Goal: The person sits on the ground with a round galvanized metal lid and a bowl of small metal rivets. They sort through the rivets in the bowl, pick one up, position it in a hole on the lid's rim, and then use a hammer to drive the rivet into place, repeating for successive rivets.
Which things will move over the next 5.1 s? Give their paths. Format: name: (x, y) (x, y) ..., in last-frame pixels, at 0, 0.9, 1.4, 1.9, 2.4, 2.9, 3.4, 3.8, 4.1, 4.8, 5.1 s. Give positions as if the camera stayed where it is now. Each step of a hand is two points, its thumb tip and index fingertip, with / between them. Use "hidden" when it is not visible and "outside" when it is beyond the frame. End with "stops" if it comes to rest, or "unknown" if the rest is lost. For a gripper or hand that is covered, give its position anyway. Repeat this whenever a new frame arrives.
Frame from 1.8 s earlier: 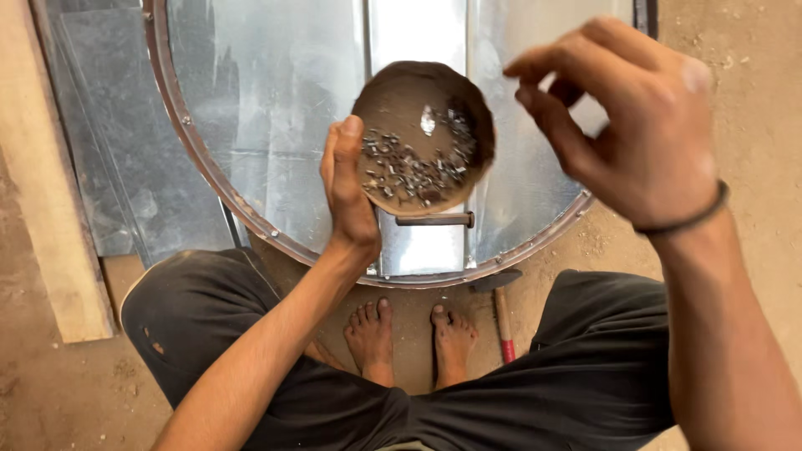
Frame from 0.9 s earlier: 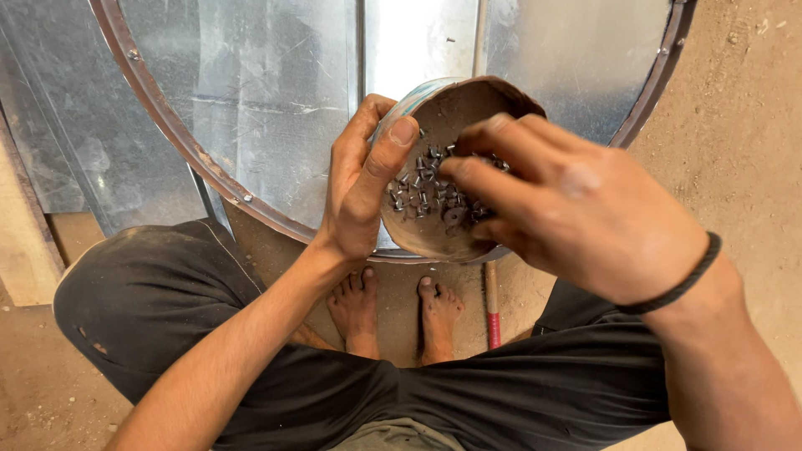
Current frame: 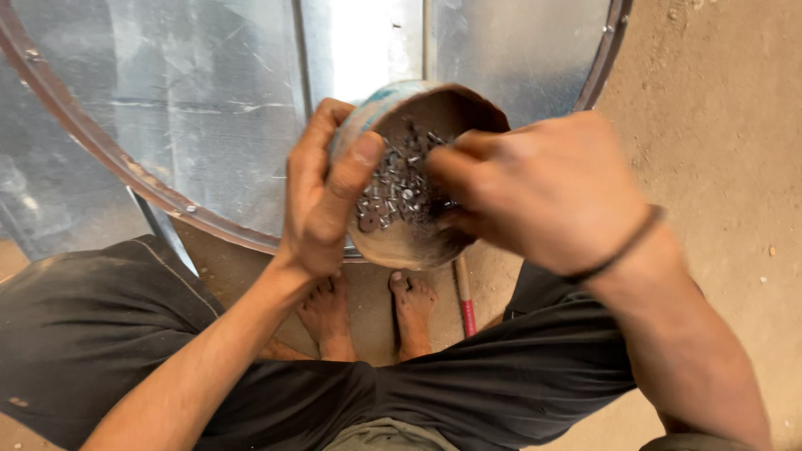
round metal bowl of rivets: (421, 175) (385, 116) (433, 105) (417, 157) (439, 200) (414, 160) (413, 158) (417, 156) (411, 153) (410, 151) (400, 147)
small rusty washer: (367, 223) (454, 190) (511, 169) (418, 113) (348, 72) stops
left hand: (370, 152)/(374, 141) (346, 169)/(312, 107) (380, 179)/(364, 92) (397, 190)/(373, 152) (407, 216)/(396, 185) (365, 206)/(361, 153) (365, 202)/(360, 148) (360, 198)/(356, 147) (358, 194)/(352, 150) (356, 186)/(351, 145) (358, 180)/(348, 146)
right hand: (433, 203)/(432, 154) (440, 134)/(412, 57) (450, 137)/(450, 118) (448, 159)/(456, 149) (464, 41)/(482, 39) (445, 158)/(430, 107) (441, 167)/(421, 126) (420, 206)/(373, 167) (412, 205)/(375, 166) (388, 212)/(368, 168) (426, 171)/(396, 135)

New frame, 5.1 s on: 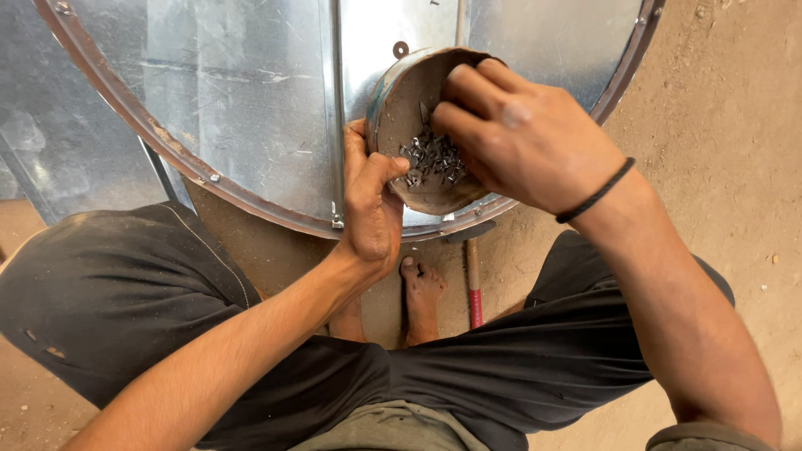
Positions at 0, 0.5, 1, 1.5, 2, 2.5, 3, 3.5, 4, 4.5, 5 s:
round metal bowl of rivets: (441, 130) (440, 132) (429, 117) (419, 95) (433, 65) (425, 76) (420, 84) (436, 94) (443, 103) (444, 109) (441, 109)
left hand: (398, 160)/(388, 126) (393, 155)/(384, 125) (387, 146)/(377, 112) (366, 91)/(373, 88) (384, 68)/(385, 49) (384, 90)/(374, 90) (373, 107)/(368, 95) (381, 117)/(377, 94) (392, 125)/(385, 102) stops
right hand: (465, 156)/(440, 117) (464, 167)/(440, 128) (479, 147)/(457, 105) (435, 106)/(408, 79) (409, 109)/(378, 68) (419, 121)/(416, 34) (438, 120)/(424, 83) (489, 62)/(482, 43) (499, 56)/(483, 42) (525, 38)/(516, 28) (536, 37)/(529, 31)

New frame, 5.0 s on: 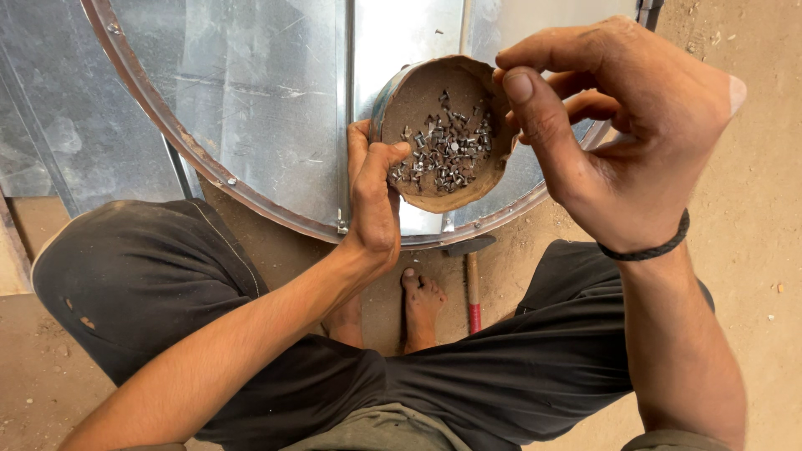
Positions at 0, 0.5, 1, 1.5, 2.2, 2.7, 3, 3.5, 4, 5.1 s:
round metal bowl of rivets: (445, 133) (441, 134) (448, 137) (459, 134) (457, 146) (457, 146) (459, 150) (463, 152) stops
left hand: (398, 150)/(393, 130) (396, 146)/(391, 129) (402, 152)/(395, 130) (407, 148)/(402, 127) (414, 155)/(407, 135) (413, 155)/(407, 135) (414, 157)/(410, 139) (417, 160)/(412, 142) (409, 161)/(406, 137) (412, 172)/(412, 135)
right hand: (527, 68)/(520, 63) (471, 112)/(471, 107) (488, 92)/(501, 79) (664, 36)/(667, 27) (464, 179)/(457, 161) (458, 190)/(454, 178) (459, 194)/(457, 178) (458, 204)/(447, 188) (460, 201)/(445, 197) (472, 161)/(520, 164)

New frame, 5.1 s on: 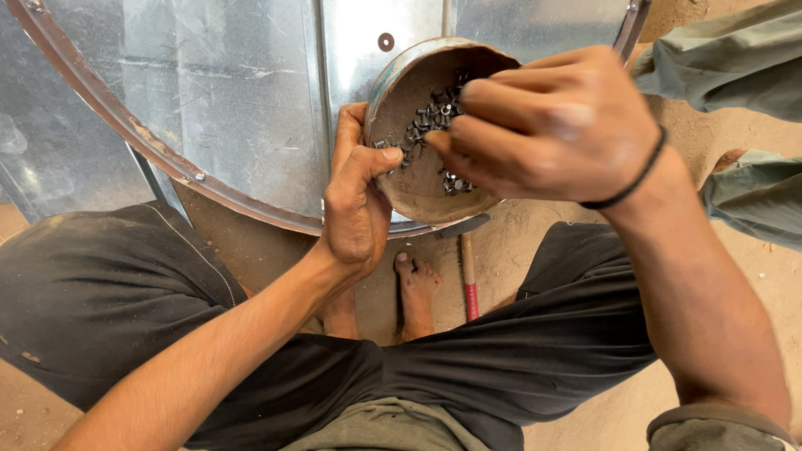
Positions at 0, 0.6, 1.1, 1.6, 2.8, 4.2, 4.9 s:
round metal bowl of rivets: (449, 130) (454, 92) (459, 109) (430, 75) (427, 77) (449, 156) (456, 161)
left hand: (389, 154)/(388, 110) (395, 148)/(399, 97) (427, 173)/(414, 99) (406, 152)/(392, 97) (404, 157)/(399, 111) (418, 207)/(397, 151) (421, 212)/(415, 166)
right hand: (456, 138)/(510, 139) (537, 85)/(545, 5) (529, 48)/outside (450, 120)/(491, 6) (448, 187)/(433, 99) (479, 179)/(436, 118) (515, 169)/(498, 132)

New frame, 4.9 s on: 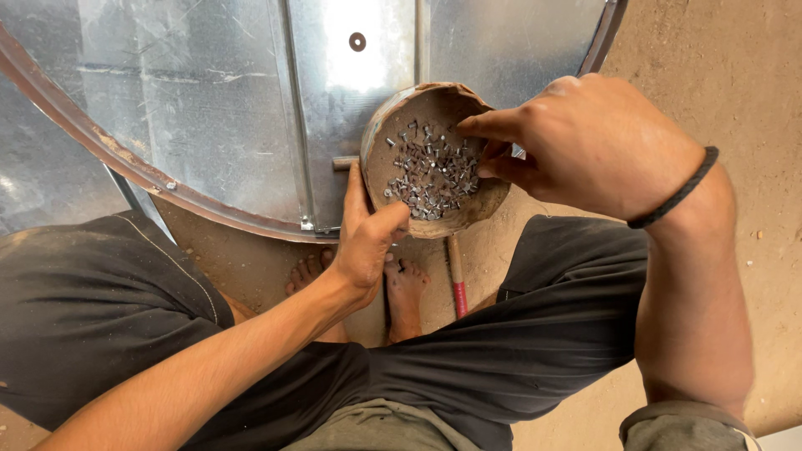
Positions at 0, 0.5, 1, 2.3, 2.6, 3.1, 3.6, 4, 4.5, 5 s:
round metal bowl of rivets: (436, 159) (432, 160) (432, 164) (444, 151) (444, 147) (445, 141) (438, 137) (448, 127) (456, 137) (456, 145)
left hand: (402, 212)/(396, 166) (403, 209)/(392, 160) (405, 207)/(394, 170) (421, 201)/(407, 155) (426, 201)/(407, 150) (421, 193)/(401, 137) (415, 190)/(395, 134) (419, 187)/(384, 130) (433, 192)/(418, 149) (436, 200)/(412, 138)
right hand: (494, 166)/(477, 128) (430, 146)/(435, 129) (448, 139)/(428, 121) (458, 124)/(476, 108) (460, 111)/(475, 94) (473, 95)/(481, 90) outside (573, 69)/(580, 67) (465, 112)/(468, 90) (452, 119)/(476, 105)

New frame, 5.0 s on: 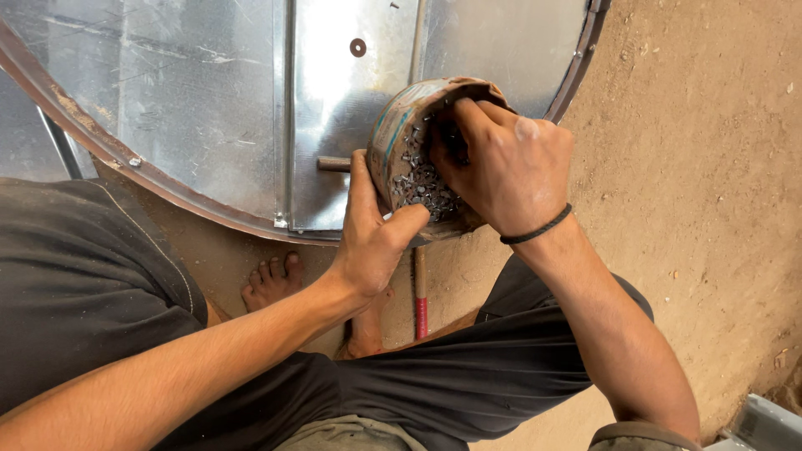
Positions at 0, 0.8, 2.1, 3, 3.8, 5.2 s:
round metal bowl of rivets: (442, 159) (438, 144) (421, 139) (429, 138) (445, 159) (447, 173)
left hand: (419, 209)/(399, 148) (403, 197)/(374, 131) (394, 194)/(379, 144) (395, 190)/(385, 134) (403, 215)/(381, 130) (393, 233)/(373, 147)
right hand: (440, 135)/(464, 125) (669, 98)/(680, 93) (443, 179)/(433, 164) (679, 109)/(684, 100) (439, 192)/(422, 158) (455, 164)/(439, 130)

